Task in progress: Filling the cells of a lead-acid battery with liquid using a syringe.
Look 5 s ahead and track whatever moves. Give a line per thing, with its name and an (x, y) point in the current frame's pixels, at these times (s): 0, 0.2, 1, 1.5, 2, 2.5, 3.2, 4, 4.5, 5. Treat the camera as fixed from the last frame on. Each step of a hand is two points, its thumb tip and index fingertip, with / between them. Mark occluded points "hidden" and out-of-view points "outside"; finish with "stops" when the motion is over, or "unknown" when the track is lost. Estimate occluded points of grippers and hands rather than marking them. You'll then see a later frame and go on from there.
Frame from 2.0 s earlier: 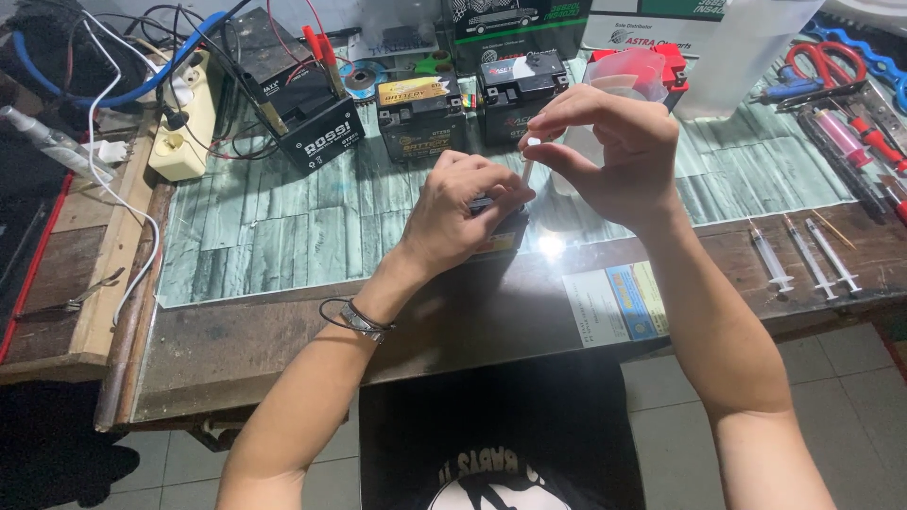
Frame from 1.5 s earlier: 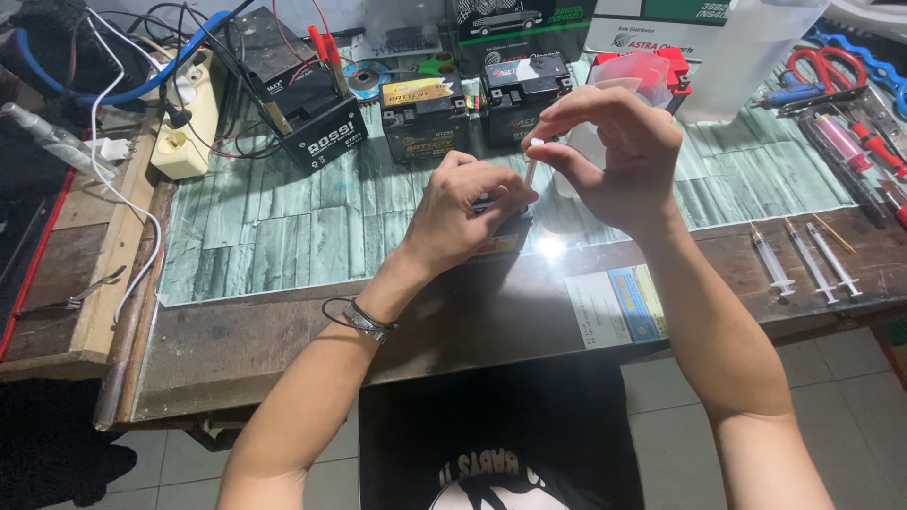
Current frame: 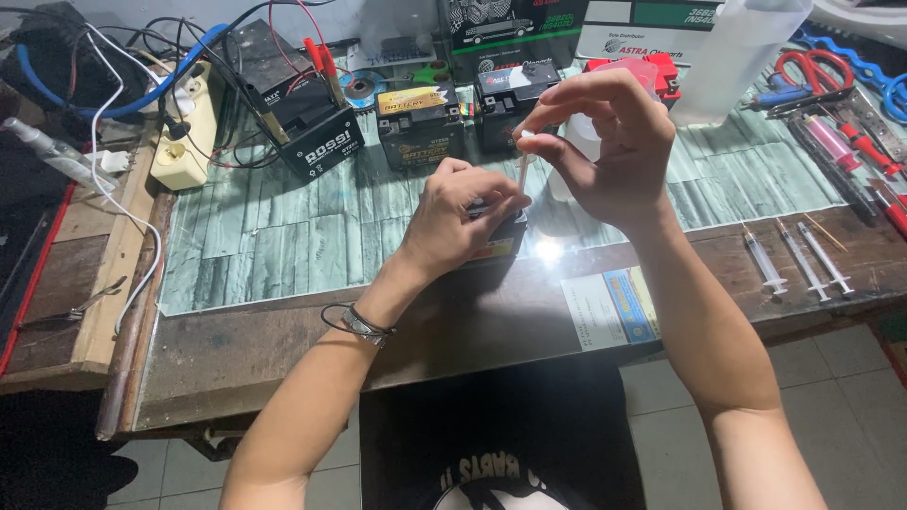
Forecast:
thin syringe with white plunger: (522, 178) (520, 177) (522, 174) (522, 170) (525, 165) (527, 162) (519, 158) (524, 154) (526, 149) (551, 127)
left hand: (527, 205)/(522, 205) (526, 205)/(523, 205) (528, 206)/(523, 204) (529, 206)/(524, 204) (530, 207)/(522, 207) (529, 207)/(523, 207) (529, 197)/(511, 198) (528, 202)/(512, 200) (527, 196)/(512, 190) (460, 157)/(470, 119)
right hand: (515, 138)/(551, 102) (515, 134)/(554, 98) (521, 118)/(565, 77) (521, 108)/(570, 62) (525, 94)/(580, 42) (521, 91)/(576, 30) (513, 195)/(561, 50) (509, 187)/(536, 69) (507, 181)/(544, 62) (529, 142)/(603, 19)

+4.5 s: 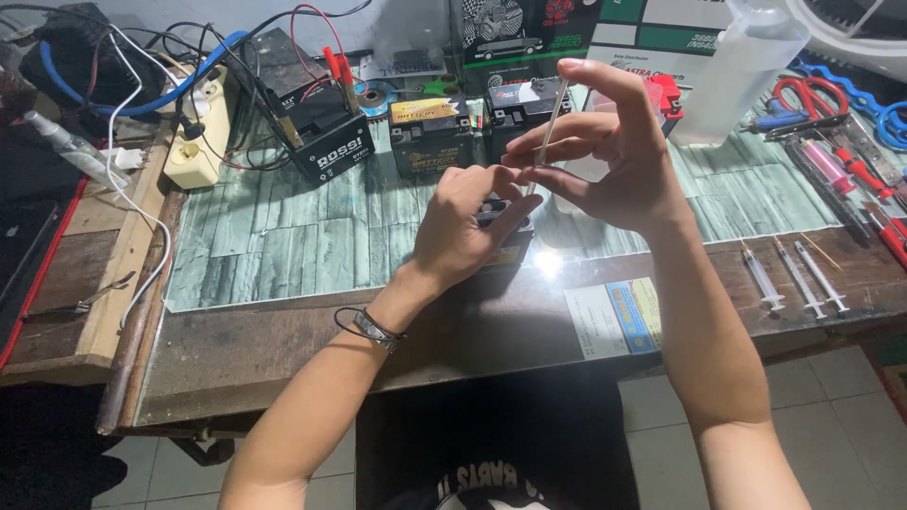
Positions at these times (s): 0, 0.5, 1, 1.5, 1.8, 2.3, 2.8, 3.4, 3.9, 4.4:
thin syringe with white plunger: (539, 159) (565, 137) (640, 85) (736, 47) (728, 50) (713, 56) (702, 53) (698, 59) (691, 66) (688, 71)
left hand: (536, 204)/(521, 198) (475, 163)/(484, 128) (469, 159)/(487, 135) (475, 161)/(492, 142) (478, 160)/(494, 144) (480, 160)/(497, 145) (485, 161)/(498, 146) (487, 161)/(502, 148) stops
right hand: (520, 188)/(562, 76) (543, 151)/(619, 39) (618, 83)/outside (744, 23)/outside (739, 25)/(901, 10) (717, 32)/outside (702, 36)/outside (700, 31)/outside (696, 34)/(732, 24) (701, 37)/(720, 42)

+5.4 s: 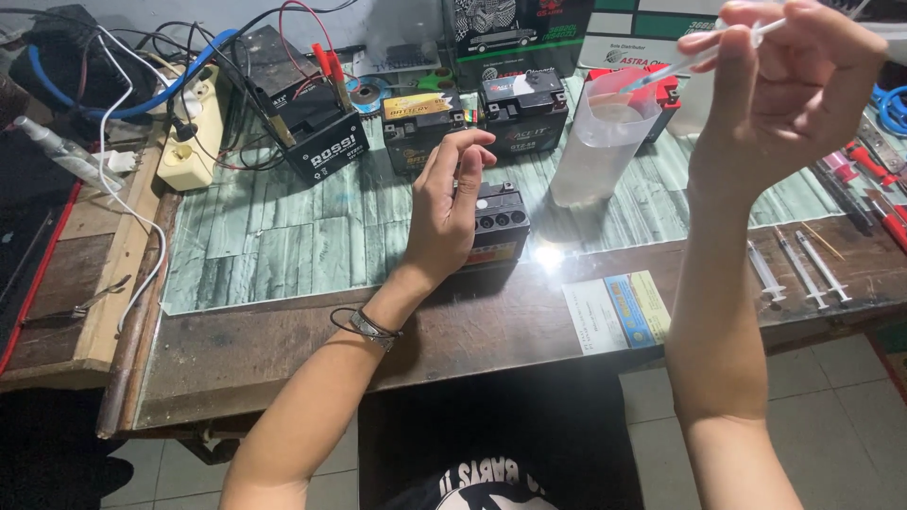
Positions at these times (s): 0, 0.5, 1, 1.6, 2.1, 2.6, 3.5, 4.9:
thin syringe with white plunger: (709, 54) (557, 140) (540, 160) (527, 172) (523, 180) stops
left hand: (473, 156)/(494, 145) (475, 159)/(494, 148) (482, 159)/(497, 151) (513, 190)/(515, 184) (528, 206)/(527, 185) (526, 207)/(526, 190) (530, 209)/(516, 202) (532, 211)/(524, 200)
right hand: (735, 28)/(777, 30) (558, 118)/(589, 93) (532, 146)/(551, 120) (514, 160)/(532, 131) (506, 172)/(525, 145) (505, 177)/(520, 148) (510, 173)/(514, 151) (519, 156)/(530, 146)

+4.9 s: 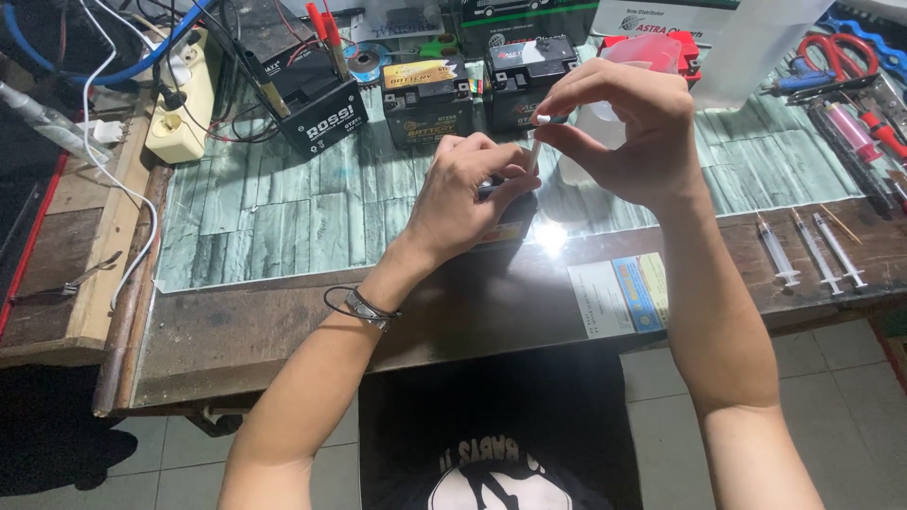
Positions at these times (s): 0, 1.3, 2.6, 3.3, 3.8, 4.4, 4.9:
thin syringe with white plunger: (534, 153) (533, 148) (533, 136) (532, 130) (527, 127) (537, 127) (537, 129)
right hand: (529, 127)/(542, 116) (527, 105)/(580, 68) (528, 50)/(597, 3) (525, 56)/outside (508, 163)/(546, 32) (518, 158)/(559, 21) (515, 159)/(552, 28)

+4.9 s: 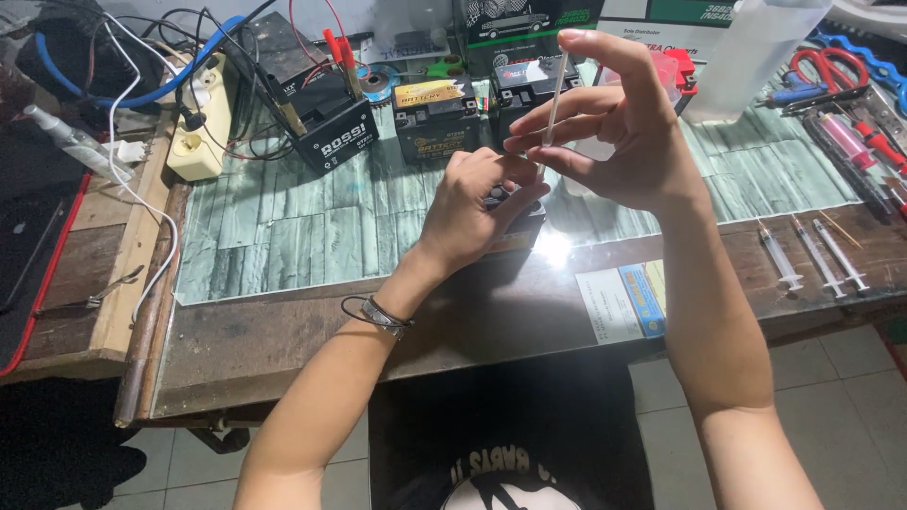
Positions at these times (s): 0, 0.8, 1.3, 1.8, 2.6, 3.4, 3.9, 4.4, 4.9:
thin syringe with white plunger: (547, 142) (629, 84) (741, 27) (701, 30) (695, 40) (693, 45) (740, 3) (658, 43) (579, 99)
left hand: (543, 193)/(537, 185) (495, 149)/(515, 132) (494, 146)/(516, 133) (501, 147)/(519, 136) (504, 149)/(519, 137) (505, 149)/(520, 137) (504, 148)/(520, 135) (500, 147)/(517, 133) (498, 147)/(518, 140)
right hand: (527, 170)/(563, 50) (611, 86)/outside outside (695, 5)/outside (696, 2)/outside (720, 0)/(733, 17) outside (683, 4)/(710, 35) (580, 80)/(575, 84)

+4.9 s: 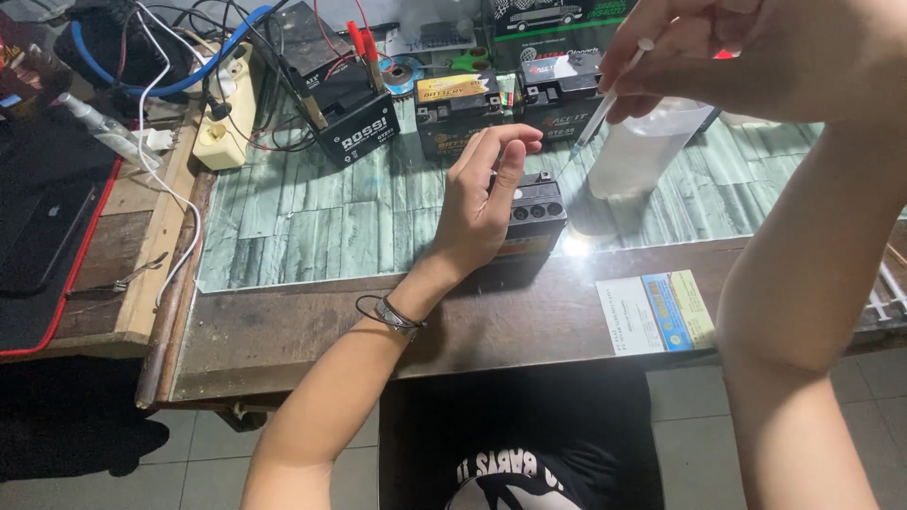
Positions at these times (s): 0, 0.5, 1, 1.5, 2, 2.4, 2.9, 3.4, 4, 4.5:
thin syringe with white plunger: (607, 102) (590, 145) (580, 145) (575, 147) (574, 156) (556, 166) (558, 166) (565, 166) stops
left hand: (517, 151)/(539, 143) (518, 152)/(540, 142) (522, 151)/(542, 144) (520, 151)/(541, 144) (544, 168)/(553, 164) (562, 194)/(557, 178) (569, 198)/(561, 193) (568, 198)/(573, 188) stops
right hand: (608, 82)/(603, 86) (601, 129)/(585, 128) (590, 139)/(580, 135) (587, 141)/(575, 134) (591, 145)/(574, 145) (557, 162)/(542, 151) (555, 180)/(555, 148) (564, 169)/(553, 128) (569, 170)/(558, 140) (564, 175)/(556, 136)

